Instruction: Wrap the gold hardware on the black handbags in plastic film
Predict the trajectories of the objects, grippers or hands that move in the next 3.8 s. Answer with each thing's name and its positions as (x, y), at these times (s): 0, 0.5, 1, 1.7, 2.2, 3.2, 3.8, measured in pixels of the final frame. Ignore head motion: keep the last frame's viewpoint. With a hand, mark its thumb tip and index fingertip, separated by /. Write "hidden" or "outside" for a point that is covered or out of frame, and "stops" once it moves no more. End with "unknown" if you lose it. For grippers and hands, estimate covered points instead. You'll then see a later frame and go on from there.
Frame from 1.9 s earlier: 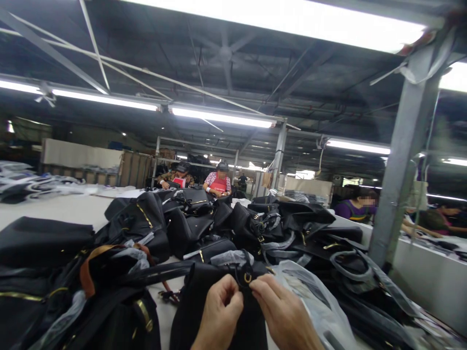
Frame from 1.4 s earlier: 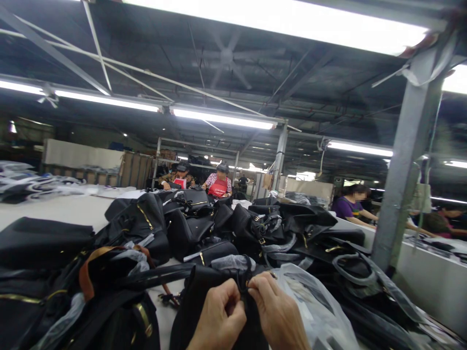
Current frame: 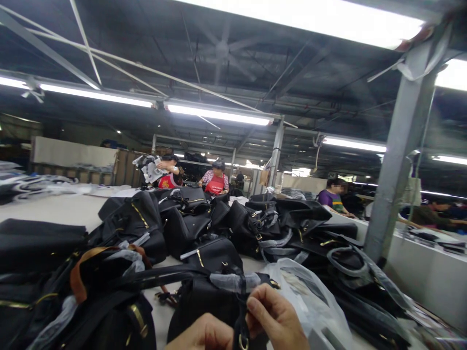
small black handbag with gold-ring tag: (217, 313) (219, 317) (219, 318) (220, 309) (214, 309) (219, 305) (218, 326)
right hand: (249, 297)/(250, 310) (245, 263)/(230, 272) (250, 270)/(236, 263) (246, 255)/(245, 267) (229, 264)/(240, 281) (230, 268)/(238, 289) (228, 271)/(235, 287)

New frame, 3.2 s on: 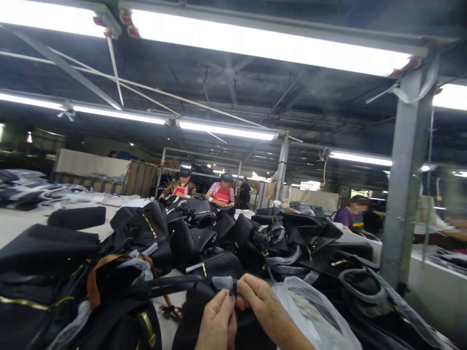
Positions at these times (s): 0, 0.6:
small black handbag with gold-ring tag: (225, 316) (224, 338)
left hand: (234, 291)/(237, 307) (239, 302)/(242, 319)

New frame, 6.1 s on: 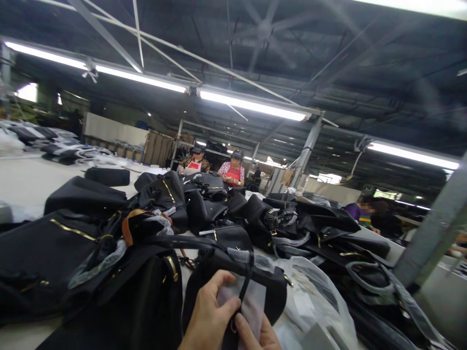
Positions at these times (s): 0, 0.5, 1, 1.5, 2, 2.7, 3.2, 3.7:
translucent plastic film sheet: (244, 308) (239, 311) (235, 312) (227, 315) (225, 321) (234, 321) (233, 317) (235, 321)
left hand: (236, 304)/(237, 288) (239, 323)/(236, 314) (232, 332)/(232, 317) (224, 320)/(215, 313) (214, 326)/(209, 311) unknown

